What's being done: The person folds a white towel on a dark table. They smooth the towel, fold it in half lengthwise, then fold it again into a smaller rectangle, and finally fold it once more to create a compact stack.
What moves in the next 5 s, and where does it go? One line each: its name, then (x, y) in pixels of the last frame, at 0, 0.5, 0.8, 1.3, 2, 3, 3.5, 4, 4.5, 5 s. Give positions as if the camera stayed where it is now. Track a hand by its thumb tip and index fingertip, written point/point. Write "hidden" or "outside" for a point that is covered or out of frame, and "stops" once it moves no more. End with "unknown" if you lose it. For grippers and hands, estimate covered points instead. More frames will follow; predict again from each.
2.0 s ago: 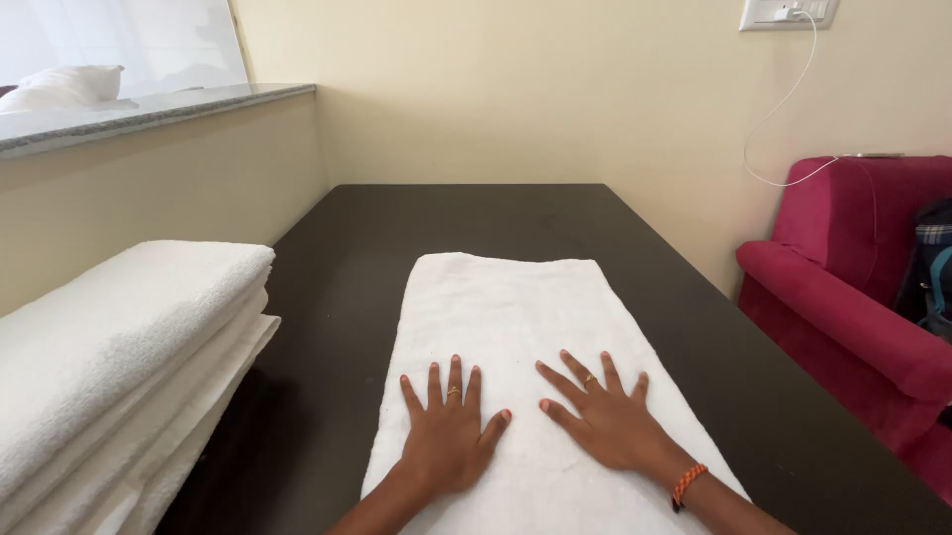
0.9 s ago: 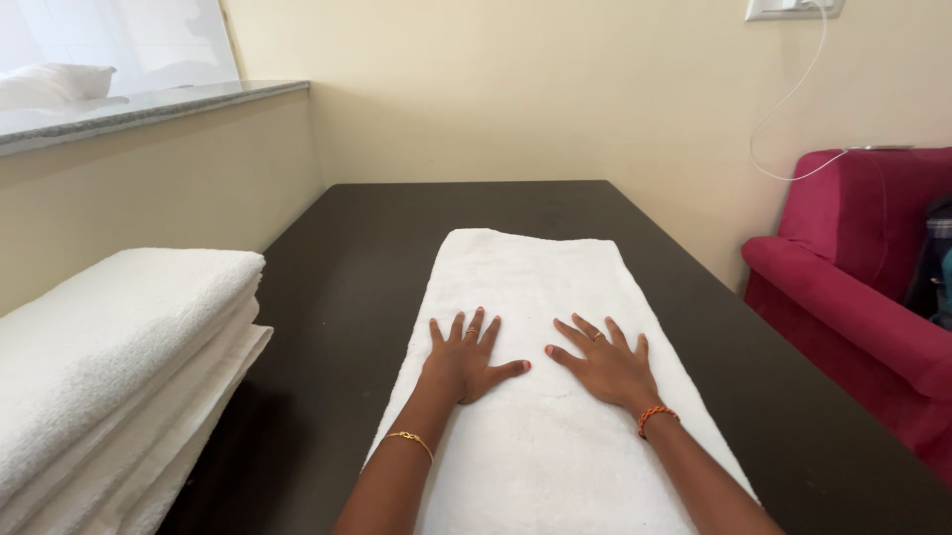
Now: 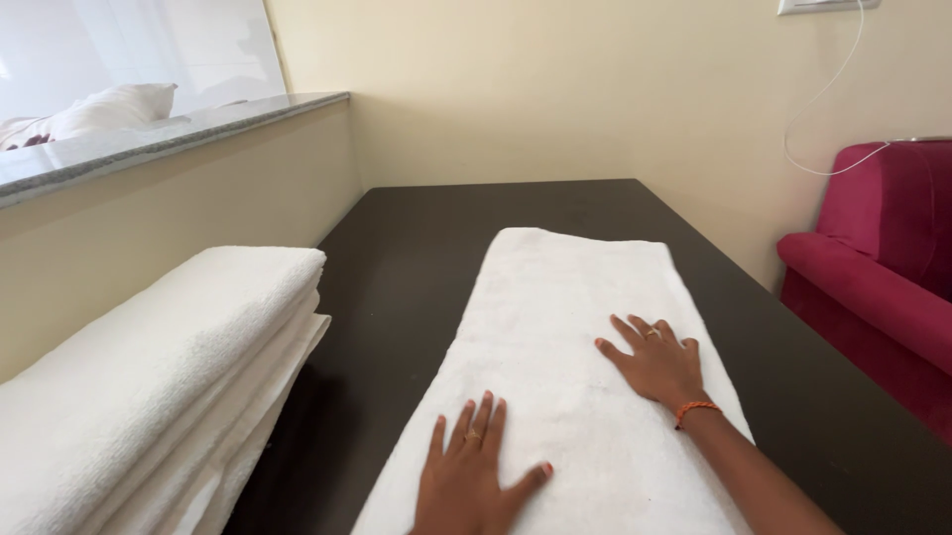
white towel: (565, 386) (569, 420) (587, 413) (576, 405) (572, 416) (564, 419) (569, 414) (574, 416) (569, 414) (568, 407)
left hand: (555, 467)/(494, 390) (461, 387)/(464, 346) (455, 357)/(439, 308) (452, 379)/(425, 344) (450, 378)/(427, 345) (498, 354)/(487, 328) (437, 353)/(417, 328) (390, 356)/(371, 330) (423, 364)/(398, 331) (510, 405)/(503, 369)
right hand: (603, 350)/(618, 321) (627, 418)/(688, 384) (597, 468)/(681, 438) (455, 408)/(450, 366) (576, 378)/(587, 344) (510, 358)/(522, 325) (632, 343)/(650, 316) (719, 346)/(737, 323) (749, 350)/(777, 318) (502, 496)/(530, 415)

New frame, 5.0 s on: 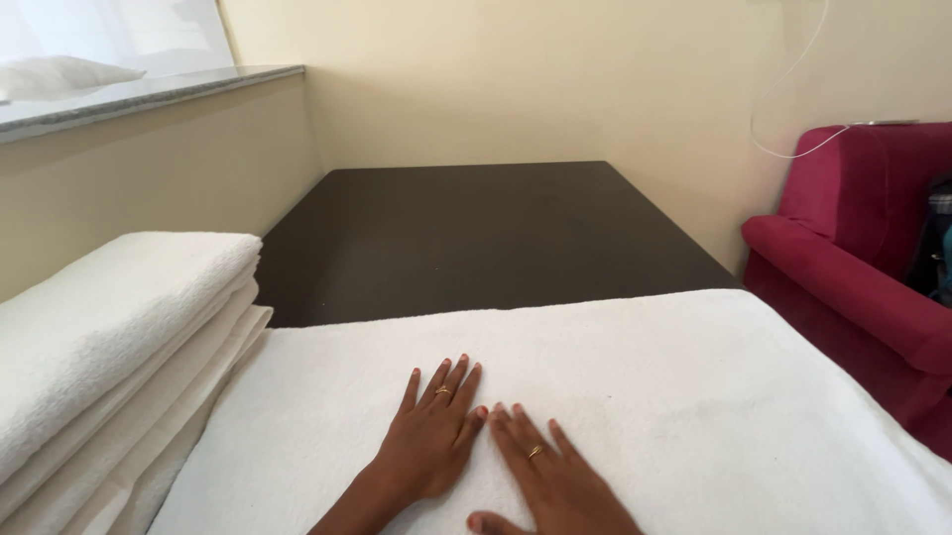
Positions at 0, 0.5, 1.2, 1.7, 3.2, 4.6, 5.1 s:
white towel: (543, 409) (537, 409) (546, 413) (561, 421) (563, 472) (553, 417) (530, 361)
left hand: (479, 411)/(470, 368) (481, 412)/(473, 369) (484, 415)/(477, 371) (491, 413)/(467, 366) outside (386, 274)/(367, 272) (522, 331)/(492, 252)
right hand: (472, 518)/(502, 419) (572, 451)/(593, 389) (740, 430)/(769, 386) (802, 480)/(802, 415) outside (700, 307)/(721, 299) (611, 291)/(628, 238)

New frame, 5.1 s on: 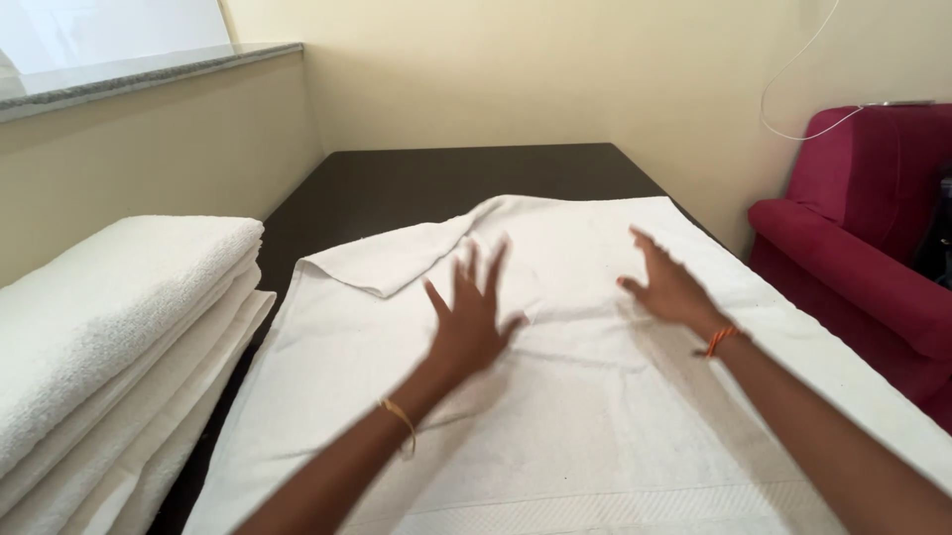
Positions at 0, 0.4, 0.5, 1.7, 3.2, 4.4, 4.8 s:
white towel: (535, 349) (543, 349) (544, 358) (542, 367) (558, 390) (544, 392) (548, 388)
left hand: (529, 320)/(499, 242) (542, 400)/(524, 354) (535, 411)/(517, 363) (499, 453)/(469, 387) (391, 511)/(352, 455) (454, 466)/(439, 402) (410, 498)/(391, 395)
right hand: (617, 280)/(635, 227) (611, 349)/(627, 317) (622, 365)/(644, 329) (629, 420)/(643, 369) (805, 489)/(846, 437) (572, 440)/(571, 384) (593, 423)/(596, 373)

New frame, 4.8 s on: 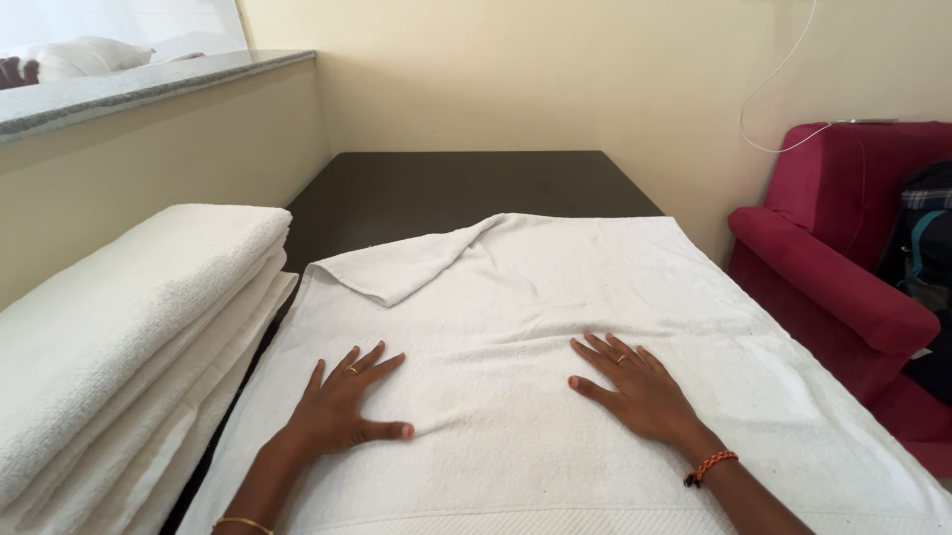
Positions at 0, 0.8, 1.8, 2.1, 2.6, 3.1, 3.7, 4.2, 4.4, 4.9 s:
white towel: (535, 357) (533, 362) (536, 362) (531, 361) (525, 353) (536, 359) (525, 364) (528, 351) (528, 350) (526, 327)
left hand: (415, 443)/(399, 362) (429, 468)/(400, 396) (360, 507)/(342, 417) (370, 510)/(324, 400) (513, 365)/(502, 333) (441, 360)/(427, 330) (442, 418)/(410, 371) (509, 326)/(469, 290) (452, 304)/(414, 279) (439, 272)/(389, 250)
right hand: (573, 386)/(578, 347) (574, 387)/(579, 352) (580, 387)/(586, 353) (578, 388)/(585, 353) (571, 361)/(575, 326) (635, 372)/(644, 335) (638, 419)/(645, 386) (561, 327)/(573, 296) (605, 318)/(622, 293) (594, 290)/(615, 267)

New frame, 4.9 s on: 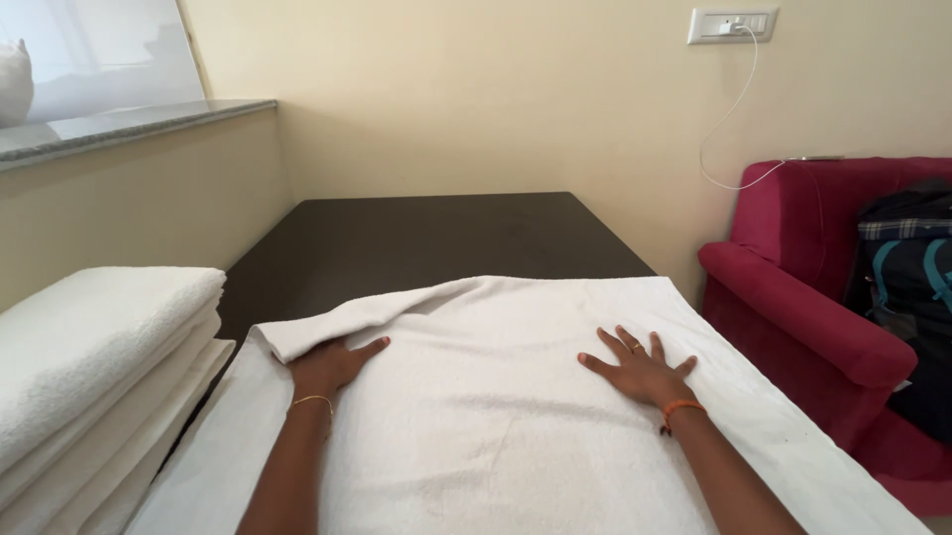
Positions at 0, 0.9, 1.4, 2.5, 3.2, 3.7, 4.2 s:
white towel: (506, 409) (503, 395) (500, 386) stops
left hand: (403, 350)/(349, 324) (414, 328)/(410, 330) (479, 354)/(465, 328) (412, 325)/(407, 330) (432, 315)/(414, 304) (435, 320)/(429, 321) (438, 319)/(429, 319)
right hand: (579, 363)/(602, 333) (576, 344)/(590, 321) (503, 363)/(498, 336) (554, 336)/(553, 337) (555, 319)/(558, 320) (588, 347)/(581, 331) (579, 329)/(585, 324)

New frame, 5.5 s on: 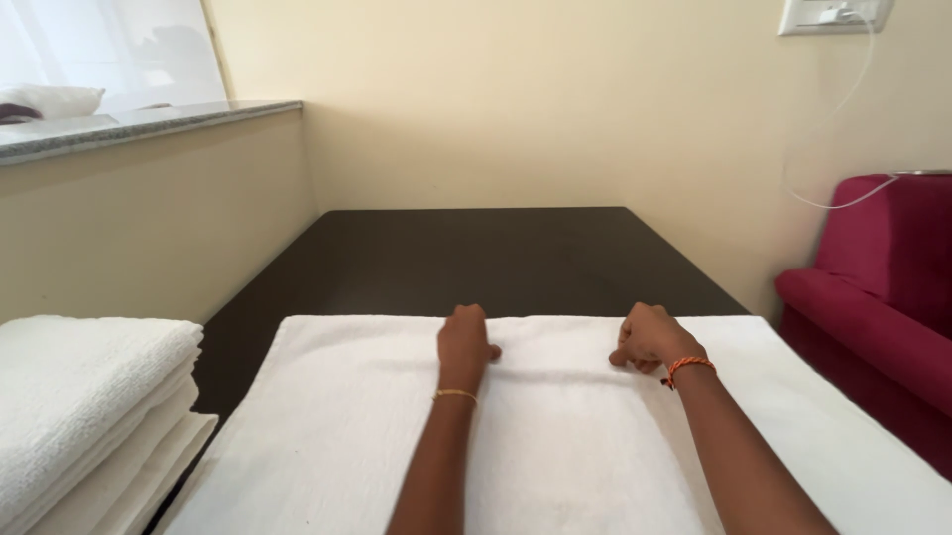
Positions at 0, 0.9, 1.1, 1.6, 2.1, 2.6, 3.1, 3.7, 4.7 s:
white towel: (538, 431) (541, 418) (541, 419) (547, 417) (544, 418) (538, 417) (525, 427) (521, 441) (535, 527)
left hand: (494, 352)/(480, 332) (449, 315)/(444, 304) (438, 321)/(427, 316) (452, 322)/(442, 313) (602, 367)/(583, 347) (538, 339)/(515, 312) (433, 334)/(409, 310) (306, 357)/(285, 315) outside
right hand: (613, 364)/(623, 358) (640, 326)/(640, 321) (662, 333)/(670, 328) (660, 327)/(662, 335) (643, 316)/(647, 318) (574, 343)/(562, 327) (680, 339)/(689, 316) (655, 342)/(678, 318) outside/(546, 507)

